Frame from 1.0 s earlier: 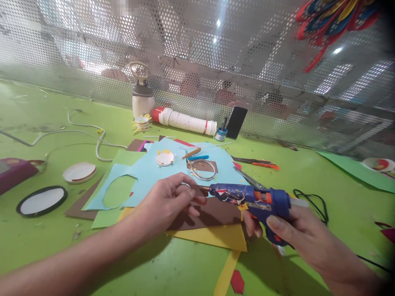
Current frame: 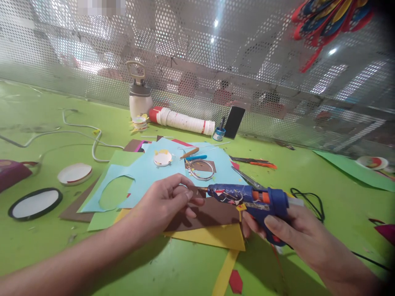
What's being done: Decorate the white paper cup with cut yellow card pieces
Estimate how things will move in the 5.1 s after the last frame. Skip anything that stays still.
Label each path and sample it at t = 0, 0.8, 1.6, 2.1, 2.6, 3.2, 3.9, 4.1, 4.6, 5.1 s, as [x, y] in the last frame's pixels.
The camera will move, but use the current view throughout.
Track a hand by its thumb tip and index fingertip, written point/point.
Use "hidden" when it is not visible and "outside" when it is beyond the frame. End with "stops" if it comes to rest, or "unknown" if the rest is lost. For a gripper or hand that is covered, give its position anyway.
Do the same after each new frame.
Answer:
blue hot glue gun: [257, 201] [278, 194] [262, 161] [263, 167] stops
small brown card piece: [199, 192] [194, 190] [197, 196] [196, 194] [197, 198] [197, 201] [198, 205] [195, 207] [193, 203] [202, 207]
pointed yellow card strip: [225, 272] [225, 272] [225, 272] [225, 272] [215, 263] [204, 254] [208, 215] [202, 220] [210, 219] [208, 213]
left hand: [201, 190]/[197, 195] [195, 187]/[188, 191] [197, 189]/[193, 198] [197, 191]/[190, 196] [195, 193]/[190, 200] [195, 197]/[189, 205] [199, 201]/[193, 206] [202, 202]/[196, 209] [193, 199]/[188, 203] [198, 200]/[193, 207]
right hand: [262, 218]/[256, 234] [282, 212]/[261, 220] [261, 164]/[262, 160] [247, 258]/[244, 259] [233, 291]/outside [216, 278]/[222, 285] [216, 239]/[202, 231] [212, 236]/[199, 229] [218, 232]/[205, 226] [221, 236]/[205, 225]

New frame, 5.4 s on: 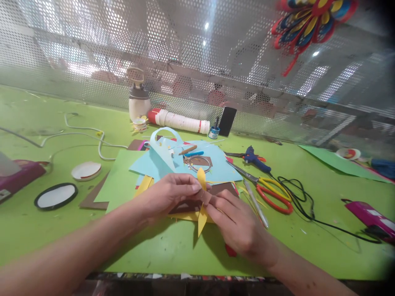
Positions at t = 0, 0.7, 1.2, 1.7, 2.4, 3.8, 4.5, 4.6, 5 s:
small brown card piece: [204, 197] [206, 200] [209, 215] [206, 183] [200, 190] [200, 190] hidden hidden hidden
pointed yellow card strip: [203, 201] [197, 214] [204, 227] [225, 183] [204, 195] stops
left hand: [201, 186]/[200, 192] [204, 190]/[202, 197] [207, 200]/[209, 208] [199, 176]/[199, 182] [207, 182]/[200, 189] [209, 185]/[204, 192] [210, 188]/[202, 192] stops
right hand: [215, 215]/[201, 207] [210, 208]/[196, 206] [211, 236]/[196, 242] [224, 195]/[216, 199] [203, 202]/[205, 217] [202, 198]/[207, 219] stops

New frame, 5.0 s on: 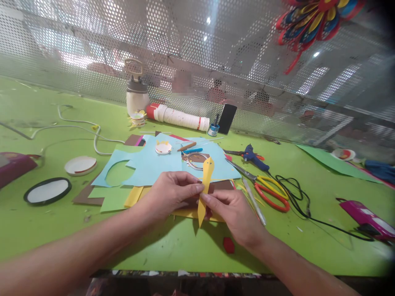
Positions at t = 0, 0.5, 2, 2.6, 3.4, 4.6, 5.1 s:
small brown card piece: hidden hidden [206, 195] [203, 188] [202, 185] [212, 167] [202, 181]
pointed yellow card strip: [205, 191] [205, 191] [205, 193] [207, 192] [205, 192] [207, 169] [206, 188]
left hand: [209, 187]/[201, 188] [210, 187]/[201, 188] [211, 190]/[203, 192] [211, 194]/[204, 199] [210, 192]/[202, 196] [165, 139]/[166, 142] unknown
right hand: [201, 195]/[205, 217] [201, 196]/[204, 217] [208, 190]/[207, 196] [206, 189]/[207, 195] [207, 191]/[205, 196] [208, 170]/[208, 175] [207, 185]/[211, 193]

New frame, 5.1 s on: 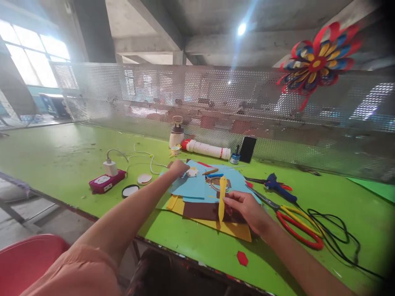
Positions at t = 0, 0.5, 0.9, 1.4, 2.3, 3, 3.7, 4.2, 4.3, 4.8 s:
small brown card piece: [219, 195] [225, 189] [235, 182] [240, 179] [220, 191] [220, 194] [217, 198] stops
pointed yellow card strip: [222, 201] [228, 194] [235, 186] [240, 182] [221, 193] [219, 198] [220, 203] [218, 201] stops
cut-down white paper cup with yellow tabs: [193, 171] [195, 172] [212, 181] [176, 145] [216, 193] [218, 196] stops
right hand: [223, 198]/[227, 206] [228, 192]/[231, 201] [237, 186]/[235, 188] [242, 185]/[239, 188] [224, 193]/[223, 199] [222, 196]/[228, 207] [224, 194]/[223, 197] [227, 190]/[229, 193] [225, 193]/[228, 194] [225, 201]/[223, 195]

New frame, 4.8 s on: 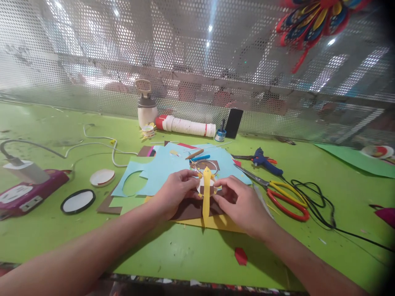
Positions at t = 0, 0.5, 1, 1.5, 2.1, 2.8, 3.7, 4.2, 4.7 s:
small brown card piece: [207, 190] [208, 192] [208, 191] [209, 192] [209, 188] [207, 185] [207, 181] [205, 181] [206, 185]
pointed yellow card strip: [206, 195] [209, 197] [208, 195] [210, 196] [207, 193] [204, 189] [204, 186] [203, 186] [202, 189]
right hand: [217, 194]/[214, 187] [215, 193]/[214, 197] [216, 189]/[212, 196] [218, 188]/[222, 190] [210, 188]/[213, 194] [210, 186]/[210, 197] [204, 200]/[210, 211] [203, 201]/[211, 212] [201, 205]/[208, 217]

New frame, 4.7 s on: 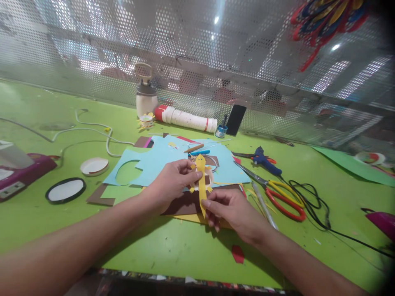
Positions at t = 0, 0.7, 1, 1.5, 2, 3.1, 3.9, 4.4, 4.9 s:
small brown card piece: [206, 180] [206, 184] [208, 184] [209, 187] [211, 198] [213, 195] [215, 190] [211, 181] [208, 171]
pointed yellow card strip: [202, 184] [202, 189] [204, 190] [204, 193] [206, 204] [207, 200] [213, 195] [209, 185] [207, 175]
cut-down white paper cup with yellow tabs: [202, 178] [203, 183] [205, 183] [206, 184] [209, 196] [210, 193] [214, 188] [209, 180] [205, 170]
left hand: [209, 172]/[202, 174] [209, 179]/[203, 177] [210, 181]/[204, 178] [211, 179]/[207, 181] [217, 190]/[210, 190] [217, 190]/[211, 186] [212, 182]/[215, 183] [208, 177]/[210, 179] [204, 167]/[202, 171]
right hand: [200, 201]/[207, 214] [216, 180]/[215, 202] [207, 188]/[213, 208] [207, 194]/[214, 210] [213, 180]/[219, 200] [228, 169]/[218, 186] [223, 179]/[214, 192] [224, 173]/[218, 183] [207, 191]/[211, 207]

